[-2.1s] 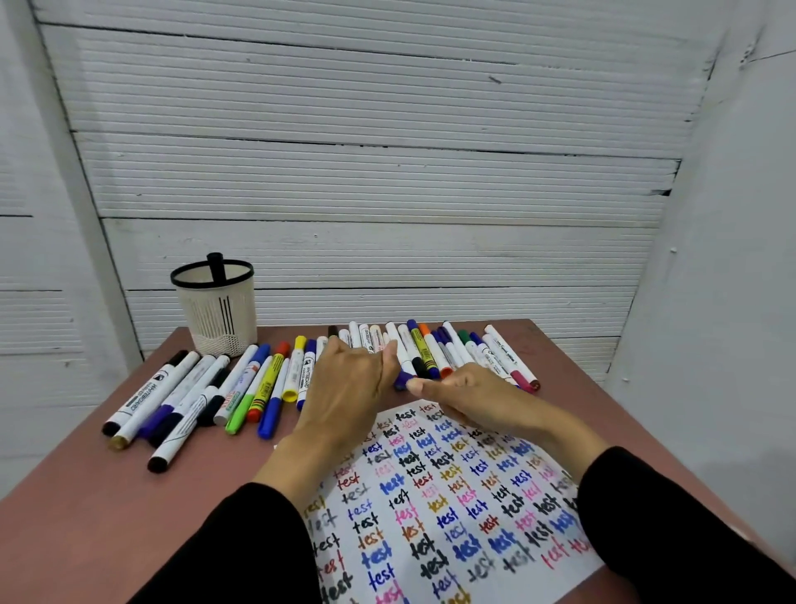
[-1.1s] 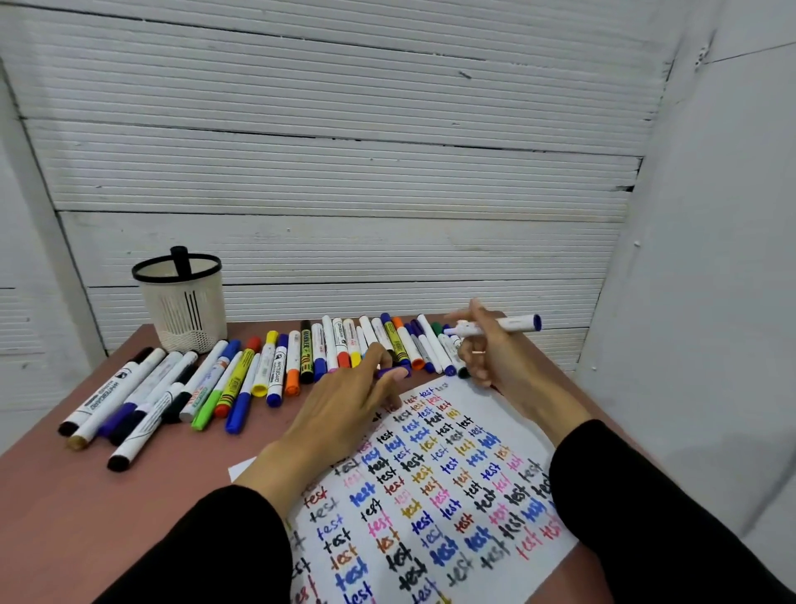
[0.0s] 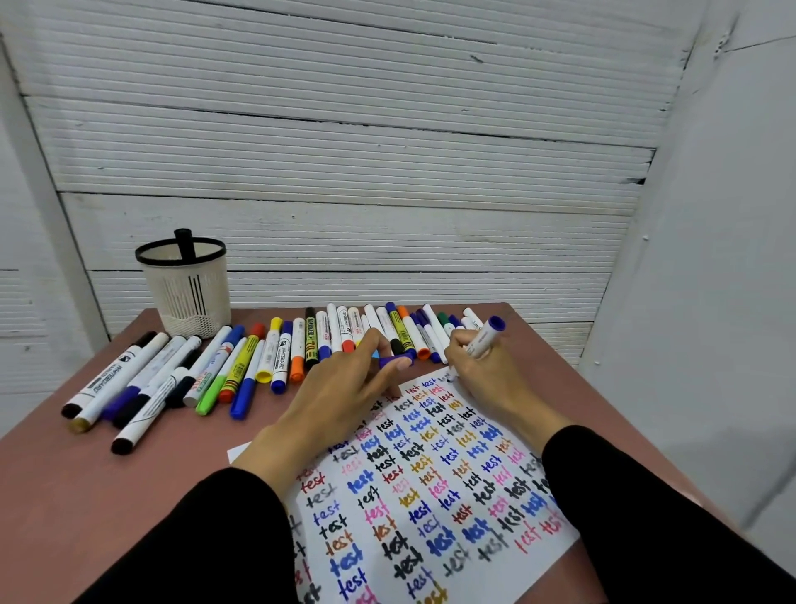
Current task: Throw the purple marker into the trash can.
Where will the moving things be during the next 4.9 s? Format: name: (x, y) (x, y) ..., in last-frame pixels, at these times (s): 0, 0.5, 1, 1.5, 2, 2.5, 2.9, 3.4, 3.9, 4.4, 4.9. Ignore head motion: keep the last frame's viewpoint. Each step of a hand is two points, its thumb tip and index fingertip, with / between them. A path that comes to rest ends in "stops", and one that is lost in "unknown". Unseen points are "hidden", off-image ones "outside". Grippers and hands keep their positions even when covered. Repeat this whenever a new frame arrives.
white marker with purple cap: (478, 344) (480, 342) (477, 340) (491, 308) (438, 328) (423, 338) (375, 335) (375, 327) (636, 293) (764, 551) hidden
left hand: (408, 360)/(391, 362) (409, 359)/(393, 362) (409, 358)/(394, 363) (377, 335)/(381, 333) (364, 317)/(369, 357) (358, 313)/(352, 365) (335, 305)/(337, 349) (344, 284)/(337, 342) (570, 282)/(566, 298) (689, 444)/(664, 450) (681, 443)/(660, 463)
right hand: (448, 349)/(470, 369) (450, 350)/(469, 364) (452, 348)/(467, 363) (468, 290)/(445, 315) (437, 320)/(439, 328) (426, 343)/(423, 333) (400, 334)/(389, 316) (392, 333)/(386, 313) (664, 296)/(669, 281) (785, 522)/(772, 512) outside

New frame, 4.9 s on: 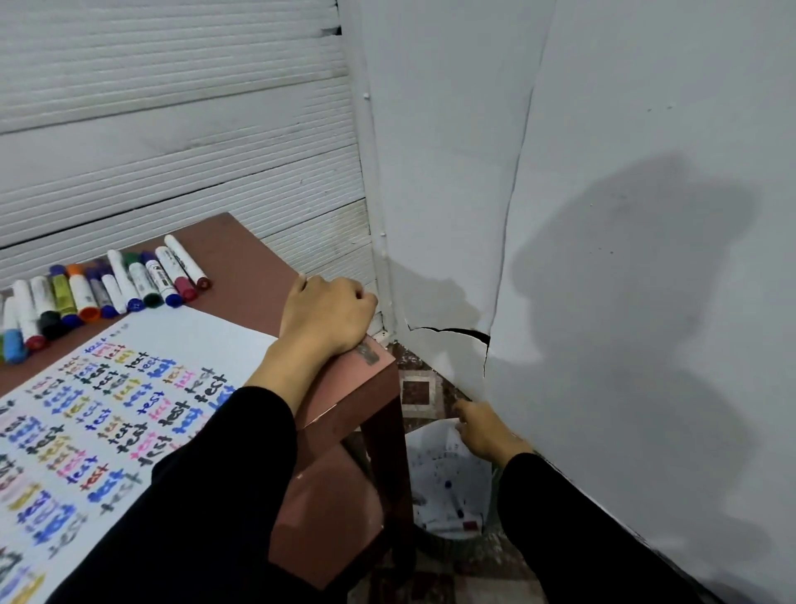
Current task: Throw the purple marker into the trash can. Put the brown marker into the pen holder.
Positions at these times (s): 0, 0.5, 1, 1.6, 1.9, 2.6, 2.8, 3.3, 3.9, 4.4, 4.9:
white marker with brown end: (187, 262) (187, 262) (187, 262) (172, 248) (167, 234) (62, 251) (21, 314) outside outside (100, 284) (109, 287)
left hand: (366, 287)/(365, 310) (309, 261)/(314, 277) outside outside outside outside outside outside outside outside outside
right hand: (460, 421)/(457, 413) (387, 262)/(379, 264) (135, 291)/(140, 306) (189, 261)/(192, 256) (160, 248)/(184, 249) (71, 251)/(73, 254) (12, 280)/(57, 309) outside/(3, 341) outside (44, 258)/(22, 247) (51, 321)/(51, 323)

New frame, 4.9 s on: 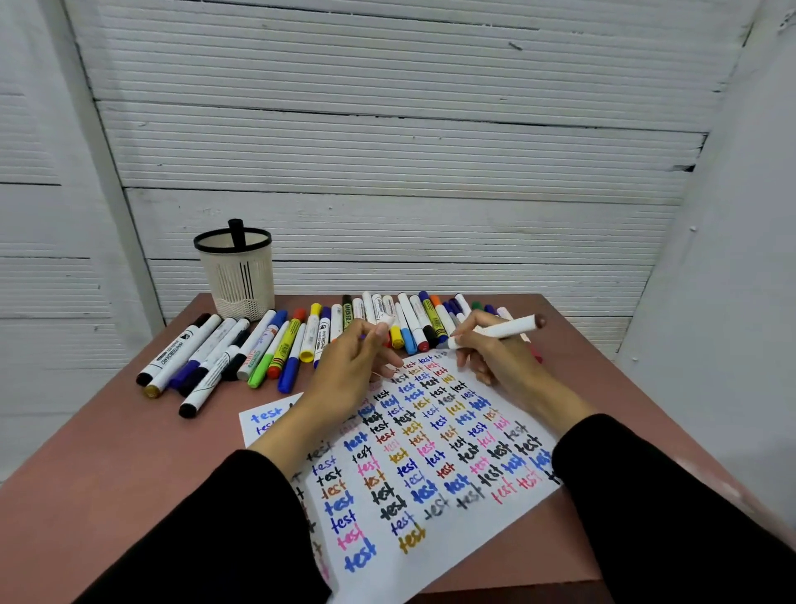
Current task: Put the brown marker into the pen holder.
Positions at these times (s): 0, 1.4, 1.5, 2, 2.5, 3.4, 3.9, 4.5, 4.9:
white marker with brown end: (495, 331) (501, 331) (506, 329) (504, 328) (478, 318) (468, 326) (462, 287) (396, 317) (215, 211)
left hand: (385, 320)/(389, 341) (387, 320)/(388, 342) (387, 321)/(388, 342) (388, 322)/(389, 343) (381, 327)/(380, 325) (412, 334)/(400, 349) (421, 335)/(413, 373) (387, 307)/(391, 306) (196, 201)/(192, 193)
right hand: (455, 339)/(458, 341) (463, 337)/(484, 344) (465, 336)/(485, 342) (467, 334)/(486, 343) (465, 306)/(441, 308) (459, 314)/(477, 326) (454, 284)/(438, 293) (419, 335)/(408, 304) (374, 332)/(369, 319)

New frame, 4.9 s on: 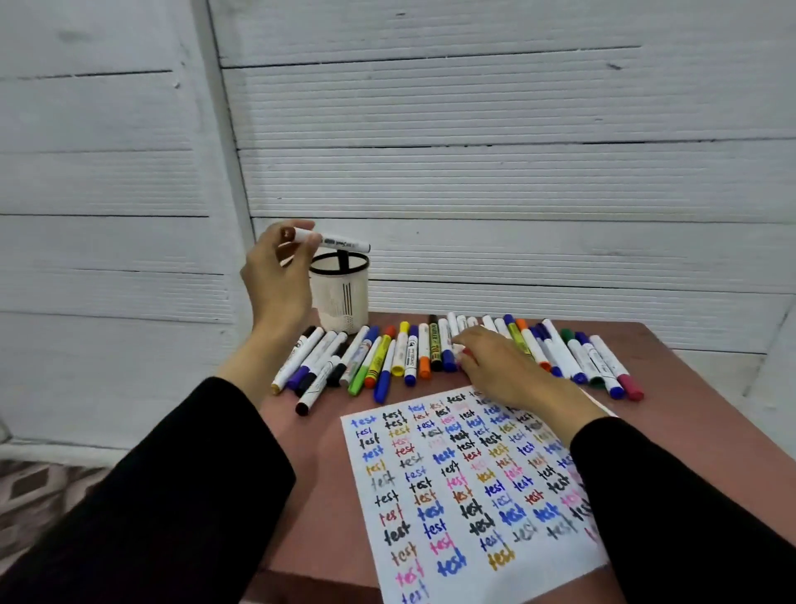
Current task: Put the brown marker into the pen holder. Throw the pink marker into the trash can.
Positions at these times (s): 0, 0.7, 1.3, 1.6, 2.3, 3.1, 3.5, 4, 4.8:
white marker with pink cap: (616, 367) (616, 367) (616, 367) (616, 367) (595, 306) (480, 336) (514, 367) (508, 362) (551, 395)
left hand: (318, 234)/(316, 228) (329, 247)/(322, 246) (467, 343)/(467, 332) (515, 401)/(500, 359) (522, 363)/(513, 342) (469, 302)/(486, 315) (523, 381)/(492, 371) (484, 331)/(468, 370) (465, 303)/(456, 363)
right hand: (459, 352)/(453, 338) (435, 357)/(434, 337) (548, 367)/(537, 352) (638, 364)/(643, 374) (620, 313)/(608, 325) (533, 339)/(534, 363) (518, 355)/(518, 367) (526, 358)/(521, 349) (512, 367)/(545, 410)

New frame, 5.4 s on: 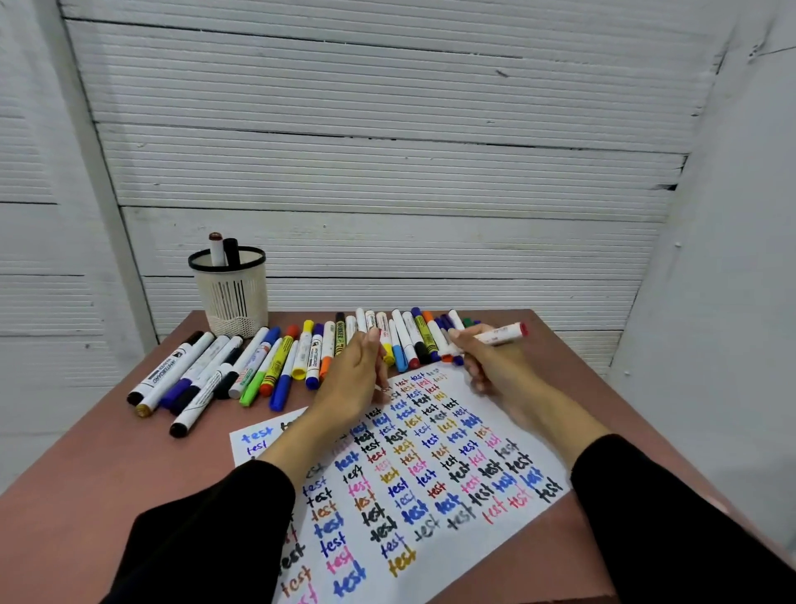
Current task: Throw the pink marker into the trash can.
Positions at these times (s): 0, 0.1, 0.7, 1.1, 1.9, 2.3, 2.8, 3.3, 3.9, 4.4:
white marker with pink cap: (493, 338) (492, 339) (486, 350) (481, 355) (490, 352) (491, 345) (465, 336) (431, 345) (441, 338) (438, 337)
left hand: (375, 323)/(384, 357) (375, 324)/(387, 359) (376, 325)/(388, 357) (378, 325)/(390, 359) (379, 326)/(389, 359) (391, 330)/(392, 353) (370, 330)/(380, 320) (382, 340)/(384, 332) (384, 330)/(382, 335) (388, 336)/(382, 342)
right hand: (447, 336)/(455, 351) (450, 337)/(455, 351) (445, 369)/(458, 370) (443, 366)/(457, 371) (450, 359)/(468, 368) (453, 346)/(466, 351) (477, 318)/(446, 330) (448, 336)/(456, 345) (451, 332)/(449, 331) (452, 332)/(447, 330)

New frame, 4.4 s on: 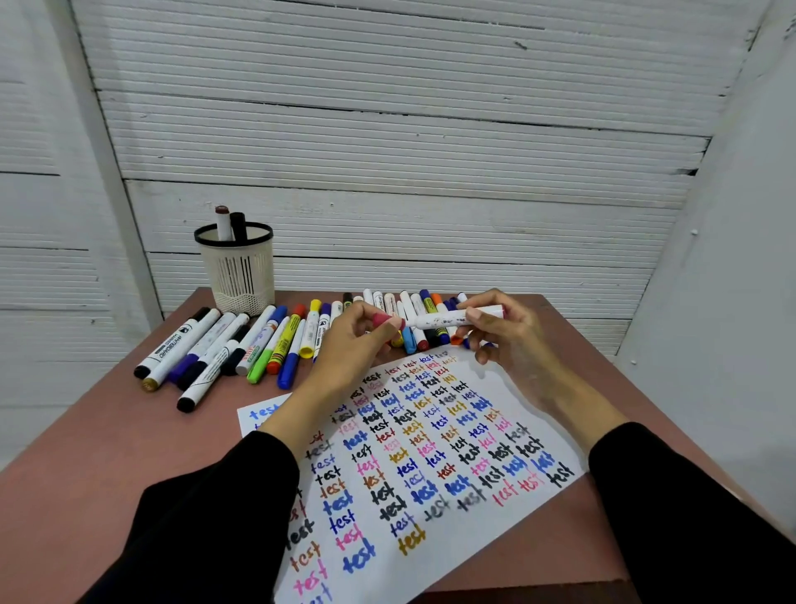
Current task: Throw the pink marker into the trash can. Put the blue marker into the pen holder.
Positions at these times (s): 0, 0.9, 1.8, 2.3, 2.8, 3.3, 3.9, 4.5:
white marker with pink cap: (453, 318) (412, 339) (444, 324) (767, 305) outside outside outside hidden
left hand: (398, 317)/(392, 322) (373, 295)/(373, 351) (385, 313)/(389, 322) (583, 313)/(576, 306) (699, 416)/(684, 423) (700, 415)/(682, 430) (690, 407)/(681, 418) (444, 337)/(447, 347)
right hand: (464, 314)/(459, 312) (427, 342)/(426, 333) (436, 321)/(440, 316) (696, 263)/(665, 280) outside outside (753, 564)/(744, 570) (551, 354)/(541, 360)

